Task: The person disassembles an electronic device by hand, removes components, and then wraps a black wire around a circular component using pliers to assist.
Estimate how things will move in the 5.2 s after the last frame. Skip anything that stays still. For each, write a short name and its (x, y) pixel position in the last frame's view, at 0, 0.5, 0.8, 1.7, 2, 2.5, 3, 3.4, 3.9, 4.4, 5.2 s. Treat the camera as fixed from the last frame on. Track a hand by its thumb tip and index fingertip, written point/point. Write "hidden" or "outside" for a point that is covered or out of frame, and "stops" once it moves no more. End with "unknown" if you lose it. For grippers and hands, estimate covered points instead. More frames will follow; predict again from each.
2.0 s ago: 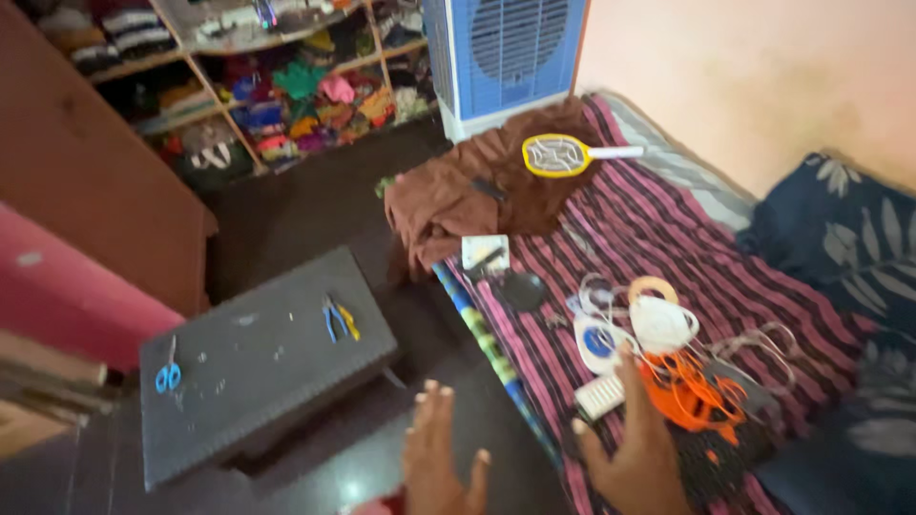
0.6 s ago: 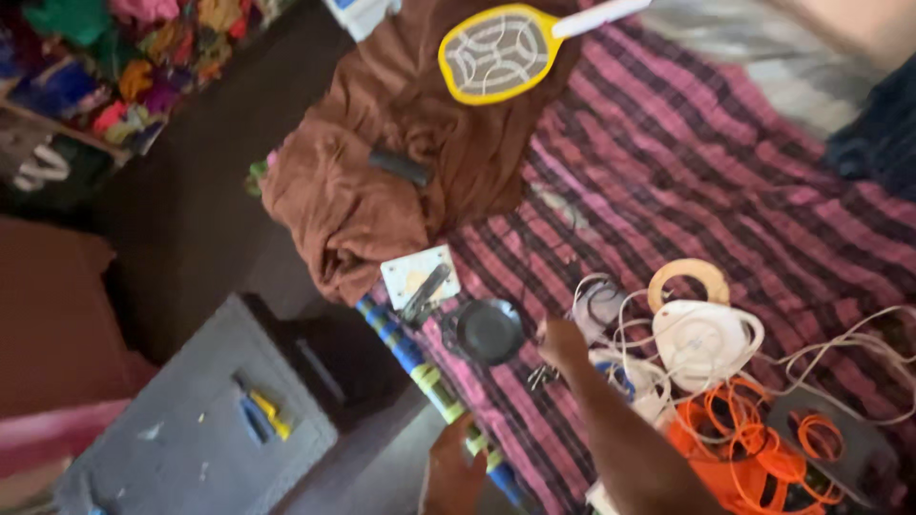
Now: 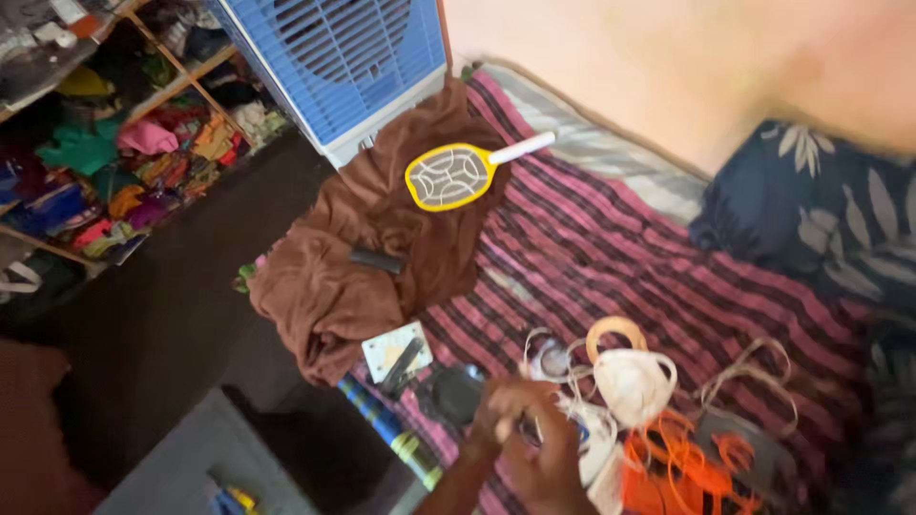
black power cord with plug: (494, 383) (396, 496) outside (469, 452) (467, 459) (374, 479) (379, 465) (274, 507) (447, 498) (500, 482) outside
black round base with white rectangle: hidden hidden hidden hidden hidden (470, 411) (467, 429) (465, 445) (461, 468) (510, 442) (427, 512)
left hand: (526, 391)/(528, 395) (348, 415)/(360, 442) (305, 482)/(331, 504) (480, 456)/(487, 450) (440, 459)/(448, 461) (375, 470)/(386, 474) (395, 457)/(409, 459) (261, 503)/(288, 497) (413, 468)/(480, 459) (470, 424)/(499, 420) (410, 510)/(421, 475)
right hand: (507, 422)/(502, 404) (490, 445)/(499, 442) (568, 421)/(526, 408) (527, 465)/(540, 402) (503, 420)/(517, 394) (614, 444)/(619, 438) (460, 479)/(467, 399) (446, 440)/(442, 453) (487, 438)/(470, 437) (538, 407)/(547, 426) (501, 410)/(487, 441)

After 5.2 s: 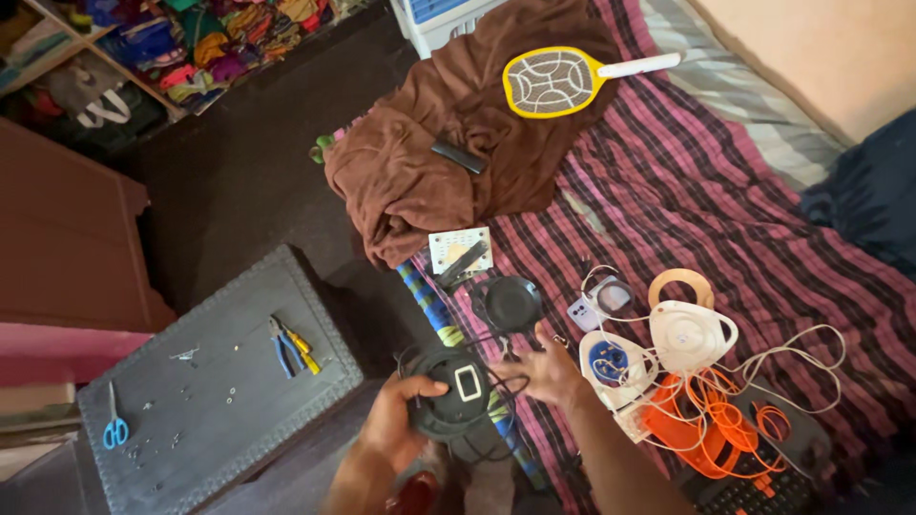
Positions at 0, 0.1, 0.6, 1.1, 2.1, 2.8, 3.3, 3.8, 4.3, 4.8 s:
black power cord with plug: (479, 408) (481, 390) (465, 374) (529, 336) (488, 326) (498, 331) (496, 332) (500, 267) (505, 206) (514, 247)
black round base with white rectangle: (451, 393) (442, 404) (451, 368) (519, 358) (498, 364) (499, 350) (495, 348) (497, 288) (494, 240) (501, 270)
brown tape roll: (611, 295) (611, 295) (611, 295) (611, 295) (602, 314) (603, 311) hidden hidden hidden (613, 304)
lavender smartphone: (598, 303) (598, 303) (598, 303) (598, 303) (598, 303) (598, 303) (549, 283) (537, 217) (554, 179) (554, 179)
left hand: (437, 387)/(452, 361) (431, 392)/(448, 373) (445, 353)/(456, 348) (521, 348)/(524, 358) (498, 360)/(501, 341) (499, 345)/(506, 333) (491, 346)/(495, 326) (491, 281)/(492, 264) (492, 227)/(489, 221) (485, 252)/(501, 250)
right hand: (532, 327)/(509, 350) (541, 305)/(511, 308) (539, 319)/(531, 294) (512, 395)/(508, 387) (589, 331)/(593, 339) (570, 334)/(570, 337) (547, 321)/(546, 333) (546, 257)/(553, 259) (587, 261)/(607, 256) (592, 311)/(604, 304)

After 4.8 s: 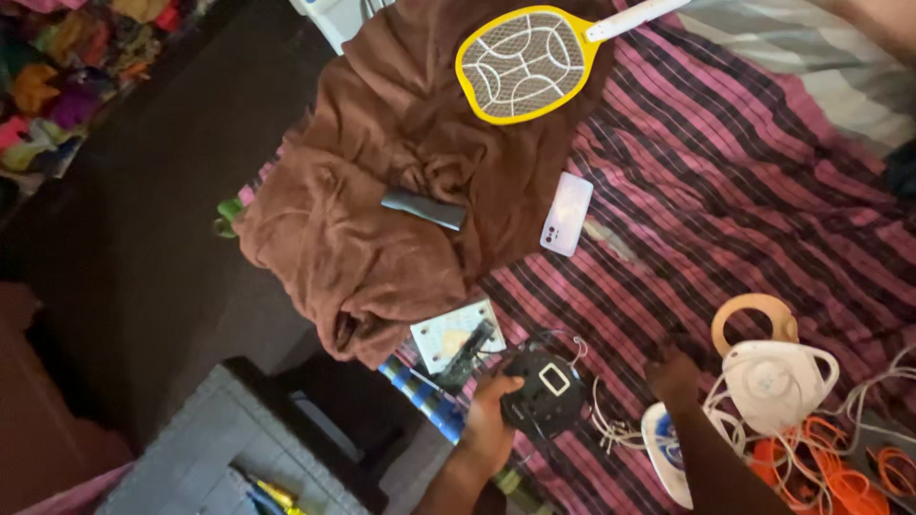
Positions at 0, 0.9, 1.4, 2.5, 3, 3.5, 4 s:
black power cord with plug: (551, 358) outside outside (556, 453) (524, 420) (528, 468) (543, 502)
black round base with white rectangle: (541, 393) outside (589, 509) (521, 423) (576, 425) (543, 431) (533, 450)
black dish-shaped housing: (537, 415) (537, 415) (537, 415) (562, 359) (597, 377) (547, 387) (534, 410)
beige plastic ring with handle: (754, 328) (754, 328) (754, 328) (754, 328) (754, 328) (742, 343) (625, 372)
brown tape roll: (677, 353) outside (526, 508) (515, 421) (548, 455) (524, 452) (515, 480)
left hand: (514, 379)/(533, 362) outside (548, 492)/(583, 473) (506, 423)/(503, 420) (555, 425)/(559, 413) (510, 428)/(513, 418) (499, 450)/(511, 441)
right hand: (647, 357)/(658, 341) outside (699, 514)/(674, 491) (596, 368)/(594, 364) (616, 420)/(620, 416) (671, 335)/(694, 321) (621, 387)/(616, 361)

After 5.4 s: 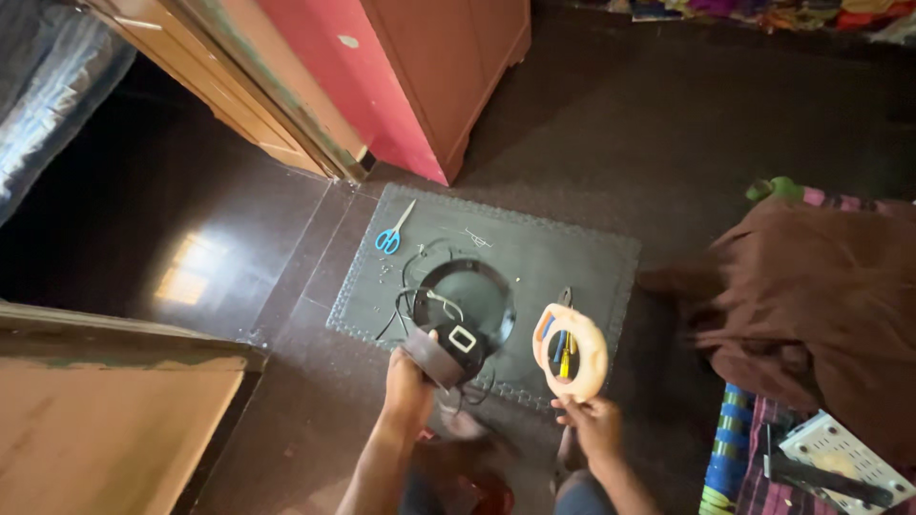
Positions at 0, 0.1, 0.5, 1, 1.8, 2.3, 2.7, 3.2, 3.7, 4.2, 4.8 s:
black power cord with plug: (415, 308) (424, 323) (452, 345) (459, 345) (434, 393) (448, 355) (496, 403) (563, 357) (564, 356) (567, 348) (567, 348)
black round base with white rectangle: (455, 348) (460, 356) (473, 382) (470, 380) (423, 390) (428, 391) (487, 397) (569, 369) (565, 358) stops
black dish-shaped housing: (465, 300) (470, 311) (491, 346) (492, 356) (447, 352) (462, 355) (532, 364) (584, 359) (576, 337) stops
beige plastic ring with handle: (571, 353) (552, 355) (537, 330) (516, 346) (527, 348) stops
brown tape roll: (434, 359) (441, 366) (449, 391) (460, 379) (409, 382) (414, 375) (478, 366) (567, 337) (581, 354) (578, 348) (571, 357)
left hand: (424, 333)/(439, 335) (434, 343)/(446, 349) (431, 375)/(452, 381) (454, 372)/(462, 370) (413, 369)/(418, 372) (425, 367)/(432, 367) (490, 363)/(496, 356) (566, 342)/(571, 347) (572, 348)/(570, 345) (477, 369)/(477, 348) (441, 358)/(442, 335)
right hand: (564, 396)/(561, 384) (550, 396)/(548, 391) (551, 368)/(544, 357) (517, 387)/(513, 369) (525, 377)/(533, 378) (544, 424)/(521, 403) (486, 399)/(470, 378) (613, 364)/(601, 353) (598, 352)/(618, 338) (565, 352)/(586, 336) (449, 359)/(460, 334)

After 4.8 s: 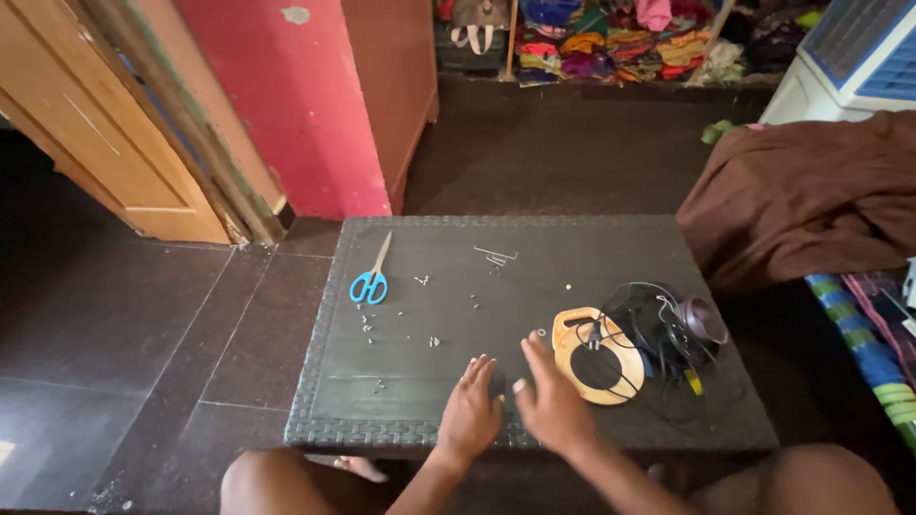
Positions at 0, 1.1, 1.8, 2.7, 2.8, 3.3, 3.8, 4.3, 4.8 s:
thin metal wire clips: (495, 256) (495, 256) (495, 256) (464, 247) (458, 244) (449, 248) (405, 240) (411, 251) (411, 251)
small metal washer: (551, 342) (551, 342) (551, 342) (551, 342) (551, 342) (551, 342) (551, 342) (493, 324) (441, 309)
left hand: (497, 398)/(490, 361) (472, 380)/(448, 344) (470, 375)/(438, 330) (477, 386)/(447, 351) (481, 385)/(448, 354) (478, 379)/(447, 355) (486, 387)/(449, 350) (478, 373)/(446, 341) (455, 373)/(415, 343)
right hand: (523, 385)/(531, 341) (478, 338)/(519, 313) (461, 304)/(481, 267) (459, 280)/(475, 250) (460, 274)/(473, 244) (439, 263)/(459, 234) (408, 249)/(415, 219) (410, 314)/(422, 282) (444, 328)/(464, 292)

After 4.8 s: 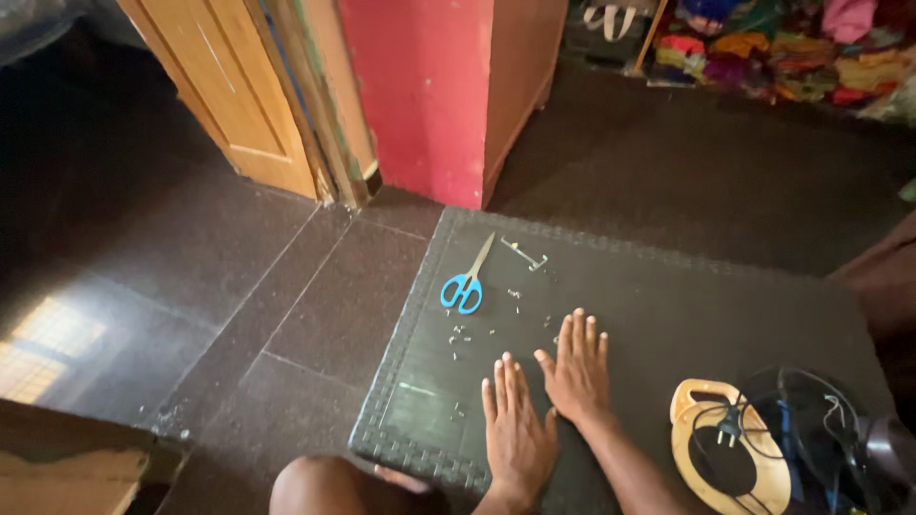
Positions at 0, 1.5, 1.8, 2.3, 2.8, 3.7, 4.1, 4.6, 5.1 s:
brown tape roll: (890, 449) (890, 449) (890, 449) (890, 449) (890, 449) (890, 449) (890, 449) (878, 453) (837, 447)
small metal washer: (558, 339) (520, 328) stops
left hand: (552, 411)/(513, 364) (497, 450)/(467, 404) (477, 455)/(459, 409) (485, 467)/(463, 410) (492, 460)/(464, 402) (514, 415)/(464, 370) (532, 408)/(492, 363) (615, 488)/(597, 422) outside
right hand: (542, 350)/(574, 315) (481, 406)/(487, 362) (470, 419)/(478, 376) (467, 417)/(468, 365) (466, 393)/(482, 350) (461, 304)/(505, 264) (605, 417)/(654, 365) (864, 483)/(902, 462) (810, 482)/(845, 467)

